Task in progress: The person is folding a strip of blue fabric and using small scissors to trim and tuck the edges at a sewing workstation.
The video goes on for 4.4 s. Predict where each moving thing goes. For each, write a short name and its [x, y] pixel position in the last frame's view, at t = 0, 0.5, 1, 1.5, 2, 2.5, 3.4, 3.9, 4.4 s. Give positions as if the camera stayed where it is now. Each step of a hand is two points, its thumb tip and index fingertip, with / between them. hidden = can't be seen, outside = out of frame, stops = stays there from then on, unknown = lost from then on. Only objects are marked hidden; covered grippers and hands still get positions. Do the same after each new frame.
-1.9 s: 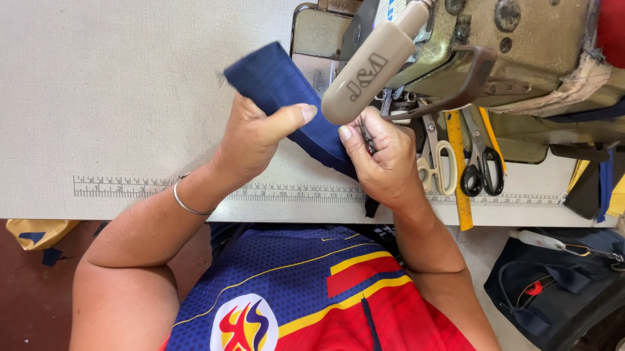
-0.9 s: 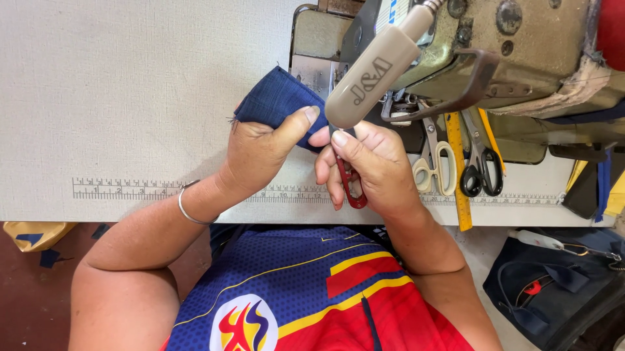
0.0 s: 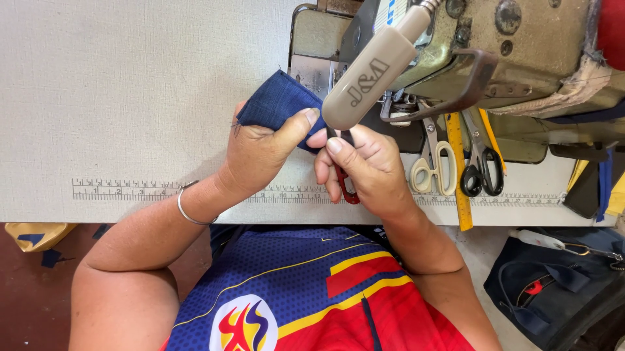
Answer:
navy blue fabric strip: [285, 105] [315, 156] [317, 169] [311, 154] [303, 151] [304, 150] [314, 146] [321, 160] [315, 178]
small red-handled thread snips: [344, 166] [362, 159] [360, 155] [355, 172] [356, 176] [356, 177] [345, 173] [380, 135] hidden
left hand: [306, 115]/[311, 118] [324, 156]/[320, 137] [328, 134]/[323, 142] [322, 123]/[318, 132] [318, 130]/[319, 124] [318, 130]/[316, 129] [324, 133]/[317, 130] [304, 133]/[317, 134] [327, 157]/[330, 153]
right hand: [332, 141]/[314, 144] [350, 135]/[336, 145] [343, 131]/[335, 148] [342, 154]/[324, 158] [338, 156]/[310, 141] [343, 157]/[311, 140] [333, 183]/[317, 189] [373, 145]/[389, 124] [345, 155]/[340, 153]

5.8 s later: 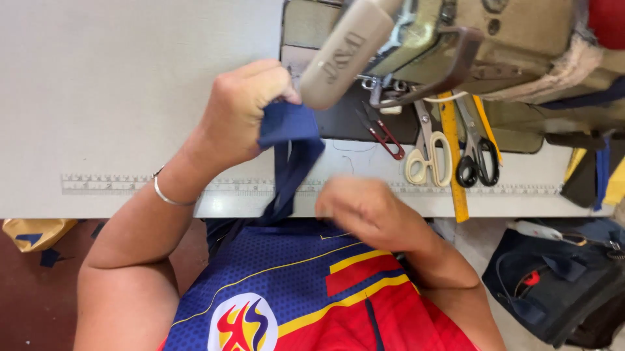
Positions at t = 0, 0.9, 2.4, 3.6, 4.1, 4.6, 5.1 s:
navy blue fabric strip: [296, 146] [310, 158] [309, 159] [311, 165] [312, 164] [321, 175] [307, 169]
left hand: [300, 103]/[291, 109] [308, 117]/[291, 133] [302, 114]/[294, 125] [314, 117]/[300, 126] [312, 121]/[299, 122] [307, 156]/[328, 136] [318, 161]/[299, 158]
right hand: [330, 208]/[322, 215] [329, 120]/[323, 115] [332, 118]/[325, 118] [327, 123]/[330, 117] [334, 123]/[329, 130] [375, 160]/[366, 167] [358, 161]/[352, 165]

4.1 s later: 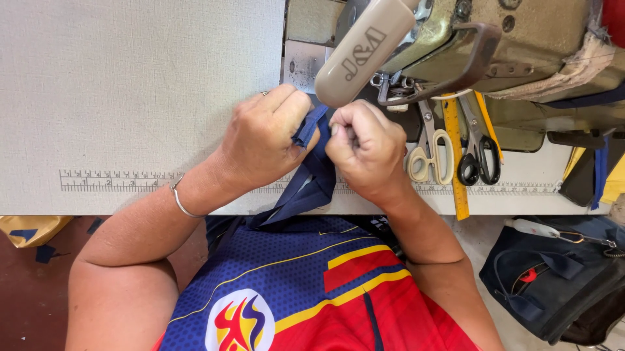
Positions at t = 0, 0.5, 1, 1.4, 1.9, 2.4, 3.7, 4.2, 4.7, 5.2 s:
navy blue fabric strip: [316, 161] [327, 172] [312, 166] [289, 148] [296, 149] [286, 157] [283, 161] [282, 165] [281, 162] [279, 157]
left hand: [316, 118]/[303, 118] [315, 152]/[334, 133] [323, 157]/[303, 154] [307, 129]/[298, 135] [317, 124]/[311, 127] [303, 122]/[296, 128] [301, 128]/[305, 133] [303, 126]/[303, 131] [301, 128]/[304, 132] [295, 124]/[295, 132]
right hand: [339, 119]/[334, 126] [383, 157]/[372, 164] [364, 158]/[357, 162] [363, 156]/[355, 132] [328, 129]/[330, 127] [326, 122]/[323, 112] [329, 121]/[328, 121] [316, 122]/[313, 117] [334, 125]/[329, 128] [330, 128]/[330, 130]

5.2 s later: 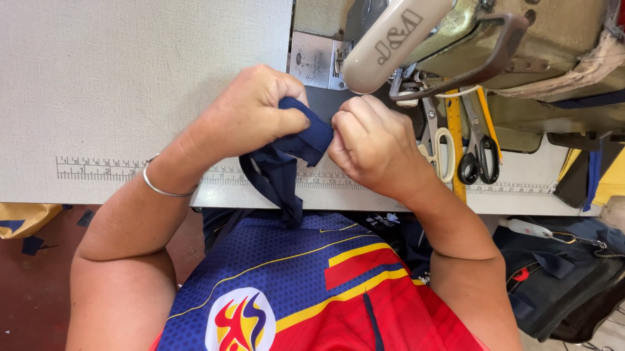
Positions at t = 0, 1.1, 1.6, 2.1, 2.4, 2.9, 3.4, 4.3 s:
navy blue fabric strip: [285, 151] [282, 157] [274, 138] [315, 153] [336, 121] [326, 104] stops
left hand: [302, 118]/[302, 127] [301, 127]/[307, 134] [301, 116]/[295, 118] [319, 118]/[334, 127] [329, 131]/[318, 139] [323, 123]/[311, 144] [323, 121]/[308, 139] [329, 125]/[312, 143]
right hand: [338, 123]/[337, 125] [326, 139]/[322, 149] [356, 164]/[355, 171] [348, 127]/[351, 127] [349, 138]/[356, 137] [345, 140]/[343, 140] [344, 136]/[355, 139] [348, 135]/[359, 123]

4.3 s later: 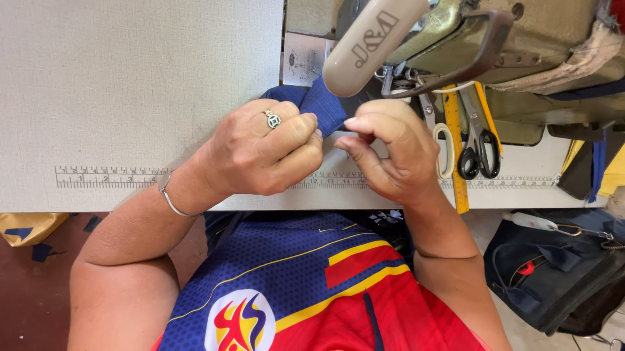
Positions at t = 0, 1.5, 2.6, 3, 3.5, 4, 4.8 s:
navy blue fabric strip: [318, 105] [321, 108] [286, 133] [284, 148] [275, 152] [280, 153] [282, 153]
left hand: [320, 125]/[304, 145] [327, 137]/[304, 152] [303, 101]/[284, 109] [314, 131]/[321, 121] [313, 116]/[316, 118] [307, 114]/[313, 119] [304, 112]/[308, 115]
right hand: [341, 135]/[352, 122] [336, 147]/[335, 121] [365, 166]/[355, 172] [344, 135]/[341, 118] [346, 116]/[339, 110] [334, 115]/[330, 112] [340, 119]/[339, 99]

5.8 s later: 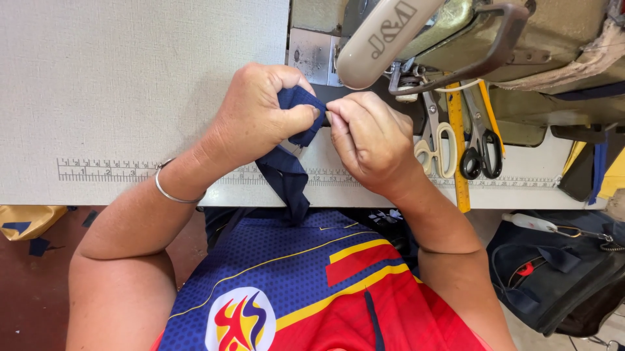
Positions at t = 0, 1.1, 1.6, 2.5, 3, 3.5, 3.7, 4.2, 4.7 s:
navy blue fabric strip: [283, 151] [284, 150] [289, 153] [287, 139] [293, 143] stops
small red-handled thread snips: hidden hidden hidden [380, 107] [351, 142] [347, 138] [347, 139] [353, 125] [344, 137]
left hand: [310, 111]/[311, 113] [316, 113]/[315, 114] [309, 118]/[317, 119] [314, 92]/[321, 89] [314, 91]/[322, 79] [316, 97]/[323, 88] [317, 98]/[324, 91] stops
right hand: [335, 111]/[332, 106] [345, 113]/[347, 119] [335, 113]/[331, 114] [370, 117]/[378, 94] [342, 118]/[339, 117] [337, 105]/[336, 106] [338, 106]/[337, 105] [337, 106]/[338, 105] [338, 113]/[339, 103]

